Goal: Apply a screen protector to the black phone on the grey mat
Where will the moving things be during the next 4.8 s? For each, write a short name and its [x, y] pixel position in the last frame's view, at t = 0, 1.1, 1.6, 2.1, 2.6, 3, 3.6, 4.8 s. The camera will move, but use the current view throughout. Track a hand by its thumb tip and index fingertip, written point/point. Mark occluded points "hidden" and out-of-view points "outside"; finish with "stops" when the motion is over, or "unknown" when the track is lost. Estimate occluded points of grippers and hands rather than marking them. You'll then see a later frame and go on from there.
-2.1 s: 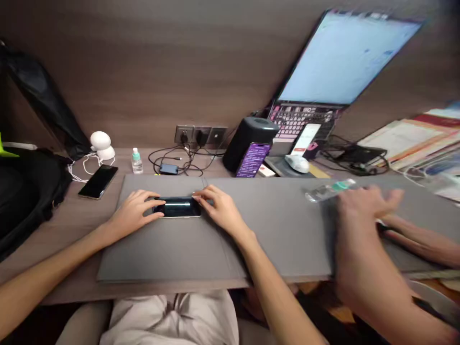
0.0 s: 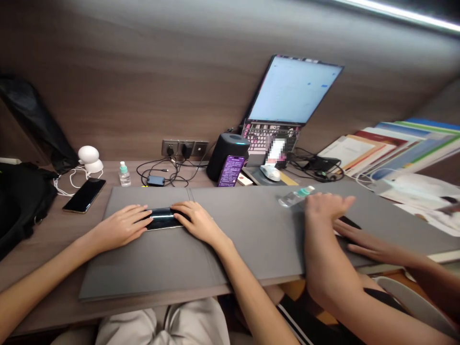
left hand: [144, 228]/[154, 222] [142, 231]/[152, 222] [143, 230]/[151, 222] [141, 229]/[151, 222] [144, 231]/[151, 222] [145, 231]/[151, 222] [140, 218]/[150, 210] [143, 229]/[151, 218]

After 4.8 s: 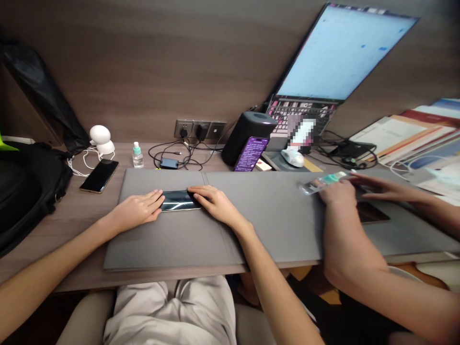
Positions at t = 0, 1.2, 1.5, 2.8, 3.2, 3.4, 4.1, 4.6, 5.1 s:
clear screen protector: [178, 198] [177, 199] [177, 199] [174, 185] [171, 181] stops
small white cleaning wipe: hidden hidden hidden [212, 202] [209, 201] [201, 194] [196, 209] [191, 201] [183, 196]
left hand: [157, 209]/[164, 199] [156, 208]/[164, 199] [156, 208]/[164, 199] [154, 182]/[159, 185] [145, 166]/[152, 163] [146, 175]/[153, 171] [162, 211]/[160, 193] [162, 211]/[158, 198] [163, 212]/[153, 202]
right hand: [195, 195]/[185, 192] [194, 195]/[185, 191] [194, 195]/[185, 191] [212, 183]/[205, 176] [215, 203]/[209, 201] [209, 196]/[201, 194] [205, 208]/[194, 207] [197, 201]/[187, 202] [189, 197]/[181, 196]

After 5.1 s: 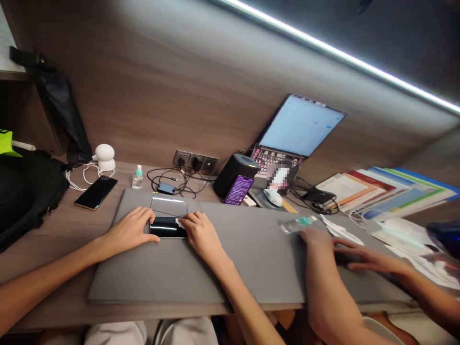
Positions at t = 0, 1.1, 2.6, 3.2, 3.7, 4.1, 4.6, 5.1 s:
clear screen protector: [169, 206] [169, 206] [169, 206] [172, 206] [178, 200] [182, 211] [177, 212] [179, 214]
small white cleaning wipe: [180, 222] [163, 219] [208, 213] hidden hidden hidden hidden [220, 214]
left hand: [158, 237]/[150, 225] [141, 220]/[152, 215] [142, 215]/[154, 207] [158, 208]/[162, 192] [157, 210]/[153, 203] [160, 217]/[160, 214] [159, 218]/[171, 211] [167, 227]/[170, 199]
right hand: [186, 224]/[177, 221] [170, 223]/[164, 224] [212, 212]/[203, 211] [205, 203]/[197, 198] [208, 201]/[198, 194] [211, 201]/[190, 215] [202, 212]/[189, 207] [195, 225]/[189, 203]

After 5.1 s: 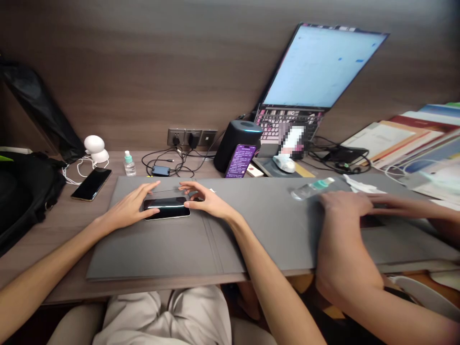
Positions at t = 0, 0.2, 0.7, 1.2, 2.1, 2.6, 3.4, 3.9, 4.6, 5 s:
clear screen protector: [169, 196] [169, 200] [171, 204] stops
left hand: [158, 211]/[159, 183] [159, 213]/[161, 188] [159, 218]/[165, 197] [159, 218]/[168, 203] [160, 217]/[170, 207] stops
right hand: [185, 205]/[179, 185] [184, 208]/[178, 188] [185, 214]/[176, 194] [184, 217]/[177, 196] [189, 206]/[179, 196] [187, 204]/[178, 196] [186, 207]/[178, 196] [186, 207]/[178, 196] [192, 197]/[179, 196] [189, 197]/[180, 195]

